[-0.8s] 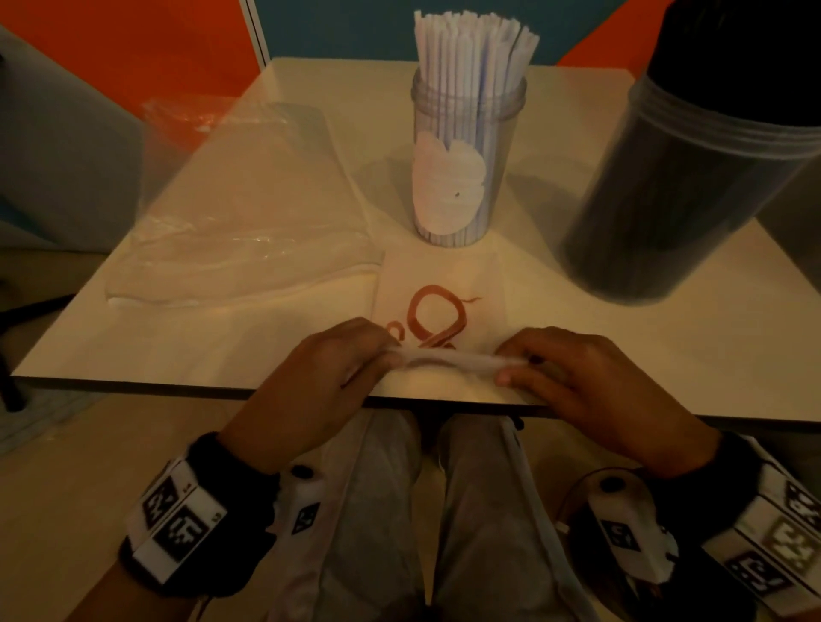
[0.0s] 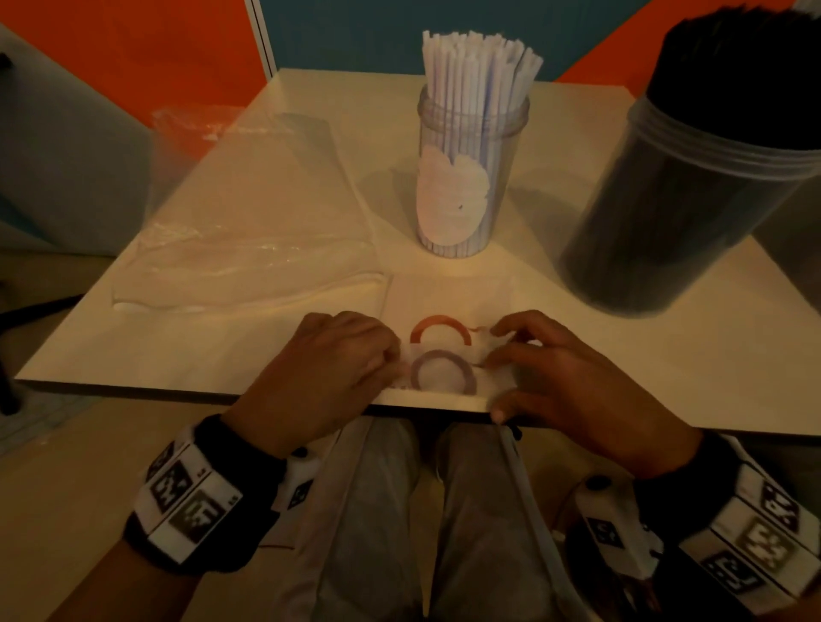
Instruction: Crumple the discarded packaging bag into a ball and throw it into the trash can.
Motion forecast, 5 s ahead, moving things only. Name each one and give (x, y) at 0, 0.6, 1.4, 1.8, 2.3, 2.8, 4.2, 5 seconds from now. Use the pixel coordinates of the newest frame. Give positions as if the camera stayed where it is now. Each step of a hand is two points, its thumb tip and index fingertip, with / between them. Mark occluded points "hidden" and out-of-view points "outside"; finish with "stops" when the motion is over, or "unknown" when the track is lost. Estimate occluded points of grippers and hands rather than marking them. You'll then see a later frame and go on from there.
small translucent bag with red print: (446, 344) (458, 342) (461, 336) (459, 368) (438, 337) (389, 282) (387, 388) (409, 364)
large clear plastic bag: (250, 215) (250, 215) (250, 215) (250, 215) (250, 215) (238, 209) (341, 287) (320, 288)
left hand: (406, 369)/(396, 362) (412, 355)/(426, 327) (430, 331)/(425, 324) (447, 391)/(423, 362) (414, 271)/(431, 258) (302, 297)/(292, 261) (352, 395)/(365, 377) (362, 391)/(385, 353)
right hand: (486, 415)/(475, 363) (491, 358)/(495, 348) (501, 320)/(487, 300) (475, 409)/(465, 352) (416, 399)/(435, 284) (383, 256)/(369, 246) (446, 415)/(415, 383) (401, 346)/(404, 328)

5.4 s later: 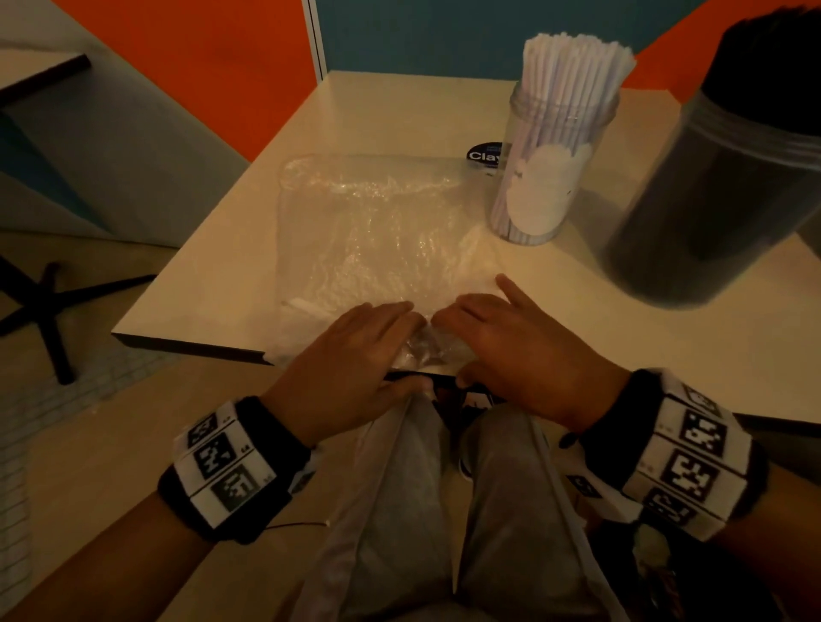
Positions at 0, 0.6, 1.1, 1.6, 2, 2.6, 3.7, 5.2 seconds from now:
small translucent bag with red print: (430, 344) (418, 335) (427, 335) (427, 327) (421, 316) (415, 325) hidden hidden
large clear plastic bag: (387, 260) (379, 265) (379, 275) (401, 275) (409, 289) (404, 294) (428, 306) hidden
left hand: (432, 379)/(423, 325) (386, 333)/(393, 316) (387, 380)/(409, 333) (403, 380)/(398, 311) (403, 292)/(397, 289) (418, 376)/(398, 315) (433, 342)/(414, 284) unknown
right hand: (454, 378)/(428, 314) (459, 328)/(427, 314) (432, 314)/(431, 298) (467, 334)/(443, 308) (466, 318)/(442, 275) (444, 333)/(418, 301) (448, 303)/(471, 312) unknown

